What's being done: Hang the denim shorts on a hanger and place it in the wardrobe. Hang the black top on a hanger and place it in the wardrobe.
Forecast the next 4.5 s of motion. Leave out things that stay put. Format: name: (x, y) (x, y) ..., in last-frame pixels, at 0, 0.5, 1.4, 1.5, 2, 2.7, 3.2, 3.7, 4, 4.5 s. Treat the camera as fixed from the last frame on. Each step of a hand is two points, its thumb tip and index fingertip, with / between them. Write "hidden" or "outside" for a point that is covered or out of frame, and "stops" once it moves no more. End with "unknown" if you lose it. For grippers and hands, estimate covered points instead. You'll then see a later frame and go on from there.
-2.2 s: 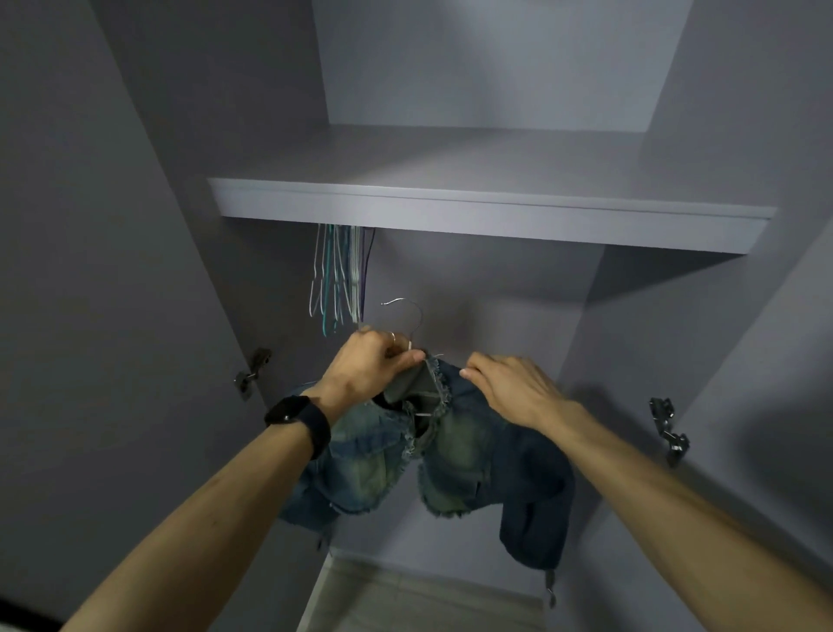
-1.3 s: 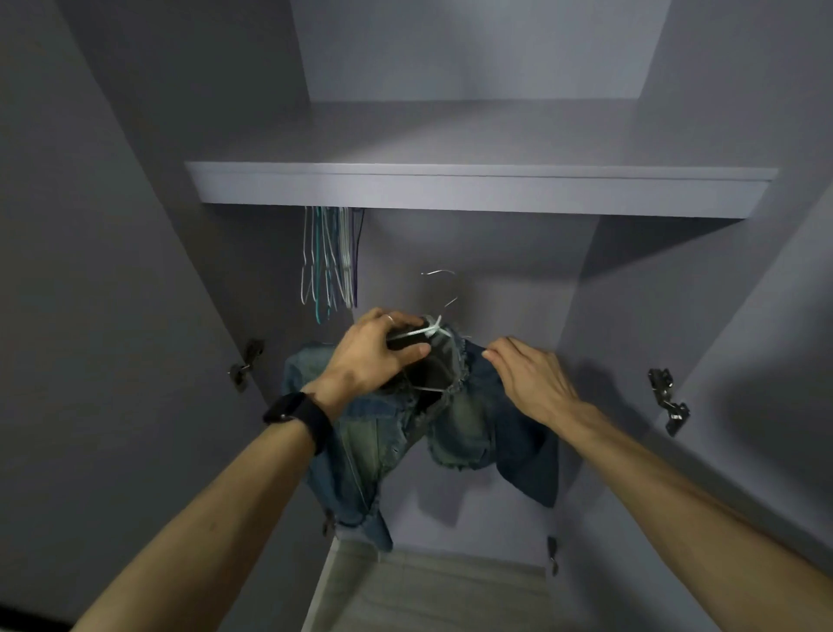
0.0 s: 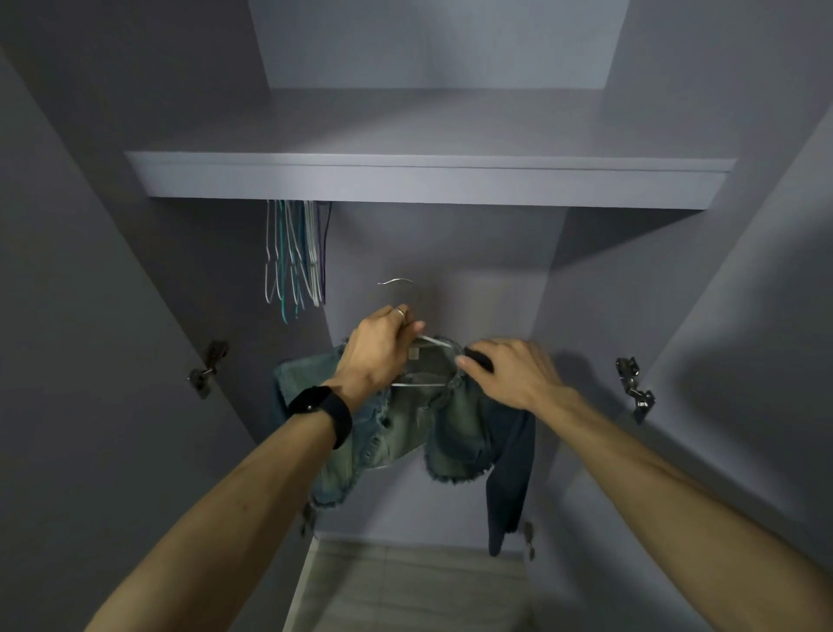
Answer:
blue denim jacket: (419, 420) (441, 432) (560, 379) (555, 371) (556, 329) (559, 338) (574, 324) stops
white wire hanger: (423, 337) (452, 338) (562, 265) (566, 262) (580, 215) (588, 224) (599, 227) (599, 227) (599, 227) hidden
left hand: (419, 322)/(403, 338) (457, 322)/(437, 335) (494, 210)/(496, 158) (493, 207)/(497, 160) (493, 203)/(496, 161) (493, 207)/(495, 159) (488, 264)/(474, 199) (482, 403)/(472, 366) (555, 455)/(566, 426) outside
right hand: (462, 354)/(469, 355) (501, 373)/(507, 377) (581, 305)/(578, 320) (580, 305)/(581, 318) (589, 252)/(599, 259) (586, 261)/(611, 255) (594, 319)/(590, 307) (573, 407)/(568, 399) (620, 503)/(624, 495) outside

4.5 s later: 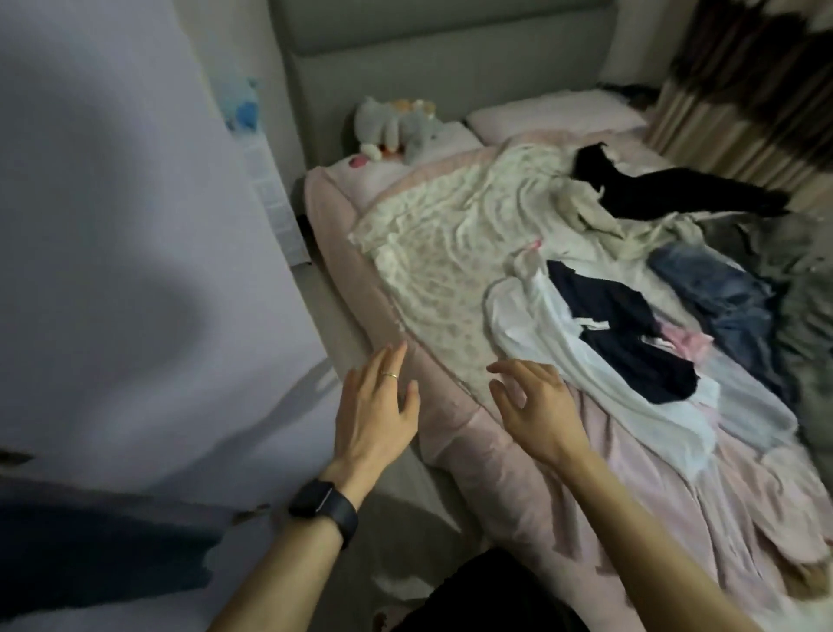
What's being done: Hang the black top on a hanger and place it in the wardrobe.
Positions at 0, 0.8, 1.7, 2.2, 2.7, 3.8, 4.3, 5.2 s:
black top with white collar: (622, 332) (622, 332) (613, 318) (628, 368) (623, 376) outside (633, 178) (344, 507)
left hand: (411, 383)/(399, 341) (575, 291)/(573, 262) (564, 302)/(557, 289) (624, 352)/(608, 339) (622, 335)/(629, 325) outside (670, 48)/(644, 64) (256, 553)/(230, 509)
right hand: (496, 387)/(492, 373) (646, 302)/(642, 290) (644, 328)/(644, 336) (652, 430)/(655, 438) (672, 338)/(680, 356) outside (689, 177)/(693, 176) (375, 354)/(366, 363)

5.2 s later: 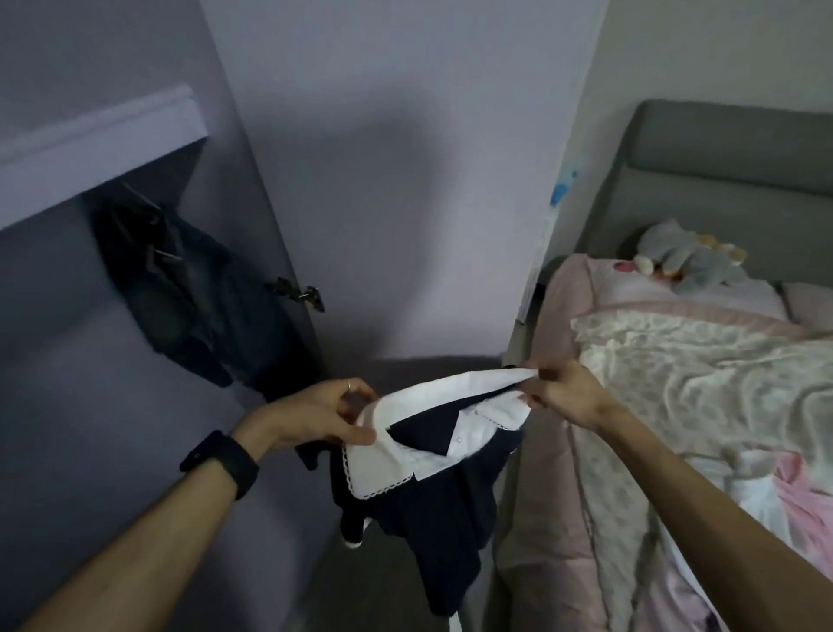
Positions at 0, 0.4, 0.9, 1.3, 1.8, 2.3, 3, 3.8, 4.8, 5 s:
black top with white collar: (429, 476) (367, 424) (272, 423) (170, 545) outside outside outside outside (264, 611) (253, 589)
purple wire hanger: hidden hidden outside outside outside outside outside outside (204, 480) (197, 388)
left hand: (370, 443)/(375, 408) (287, 400)/(277, 399) (162, 430)/(131, 432) outside outside outside unknown
right hand: (527, 391)/(516, 391) (428, 362)/(422, 362) (299, 327)/(300, 322) (159, 408)/(155, 401) outside outside outside outside (147, 416)/(174, 449) (192, 434)/(245, 428)

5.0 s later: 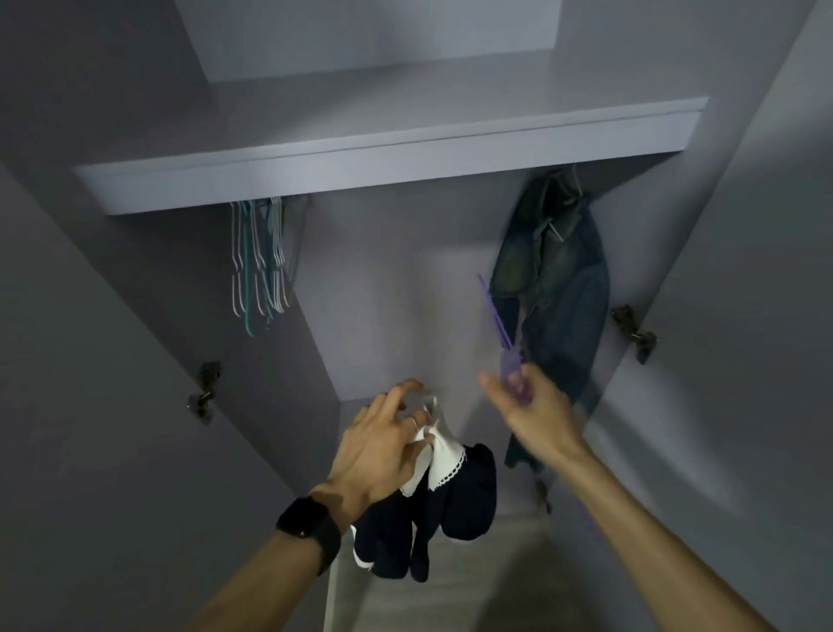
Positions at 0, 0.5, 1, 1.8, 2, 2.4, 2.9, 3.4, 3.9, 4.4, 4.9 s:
black top with white collar: (427, 502) (450, 484) (411, 449) (509, 449) (504, 455) (433, 402) (439, 369) (481, 344) (475, 372) (432, 419) (422, 392)
purple wire hanger: (505, 345) (473, 416) (474, 398) (528, 376) (547, 374) (569, 343) (495, 184) (508, 267) (470, 264) (431, 290) (379, 311)
left hand: (430, 438)/(432, 416) (438, 412)/(421, 410) (392, 373)/(380, 385) (448, 408)/(424, 414) (428, 392)/(418, 397) (434, 299)/(418, 303) (403, 222)/(382, 248) (356, 230)/(334, 254) (438, 286)/(394, 257) (425, 286)/(425, 307) (407, 292)/(403, 316)
right hand: (481, 373)/(510, 402) (437, 405)/(441, 421) (482, 413)/(489, 414) (521, 362)/(536, 364) (540, 366)/(551, 366) (587, 317)/(583, 337) (542, 206)/(568, 232) (528, 256)/(556, 273) (458, 217)/(496, 249) (500, 293)/(513, 324) (504, 283)/(500, 300)

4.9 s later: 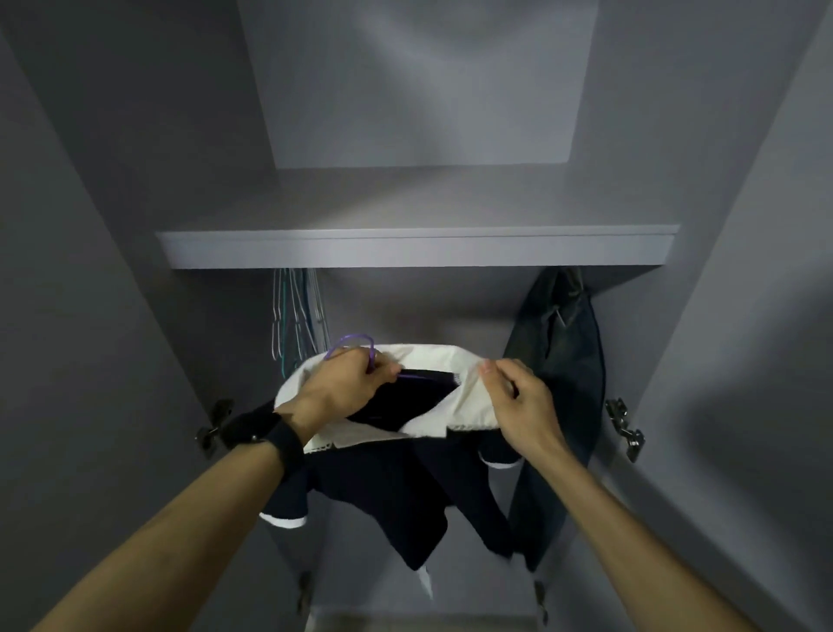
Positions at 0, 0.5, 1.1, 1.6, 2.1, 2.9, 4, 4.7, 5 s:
black top with white collar: (397, 456) (386, 442) (377, 473) (461, 506) (524, 440) (524, 360) (538, 361) stops
purple wire hanger: (371, 375) (368, 363) (393, 387) (435, 405) (521, 342) (543, 287) (555, 276) hidden hidden
left hand: (398, 362)/(393, 383) (386, 345)/(379, 360) (408, 358)/(398, 366) (406, 384)/(407, 361) (449, 293)/(445, 238) (458, 286)/(449, 242) (466, 306)/(453, 242) (552, 506)/(562, 466) outside
right hand: (483, 365)/(479, 380) (520, 383)/(515, 380) (452, 426)/(466, 432) (488, 439)/(496, 442) (536, 373)/(544, 381) (548, 304)/(559, 299) (578, 326)/(574, 314) (633, 567)/(641, 553) outside

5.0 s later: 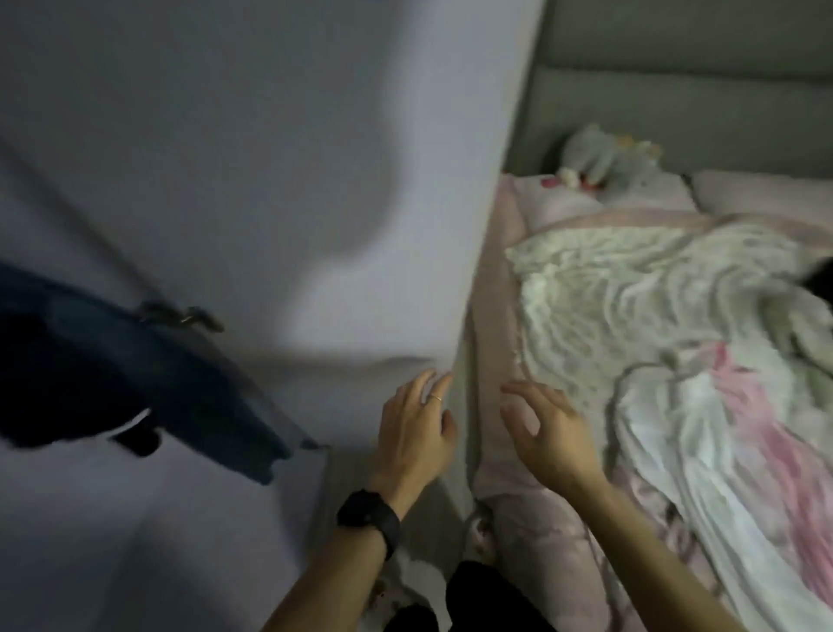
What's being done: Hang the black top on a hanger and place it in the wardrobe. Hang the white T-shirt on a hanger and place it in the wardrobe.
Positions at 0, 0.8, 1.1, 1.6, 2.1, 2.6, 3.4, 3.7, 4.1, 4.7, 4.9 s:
white T-shirt: (696, 482) (696, 482) (696, 482) (675, 465) (677, 482) (671, 480) (690, 499) (745, 506) outside (711, 396) (601, 432)
left hand: (446, 413)/(444, 375) (736, 455)/(749, 422) (706, 406)/(707, 380) (693, 387)/(688, 378) (643, 398)/(635, 392) (641, 432)/(650, 429) (673, 406)/(671, 407) (714, 391)/(705, 392) outside/(830, 309) (623, 346)/(628, 352) (522, 348)/(523, 358)
right hand: (508, 411)/(503, 393) outside outside (715, 401)/(731, 397) (697, 464)/(697, 476) (696, 395)/(697, 422) (788, 499)/(784, 503) outside outside outside outside/(816, 266)

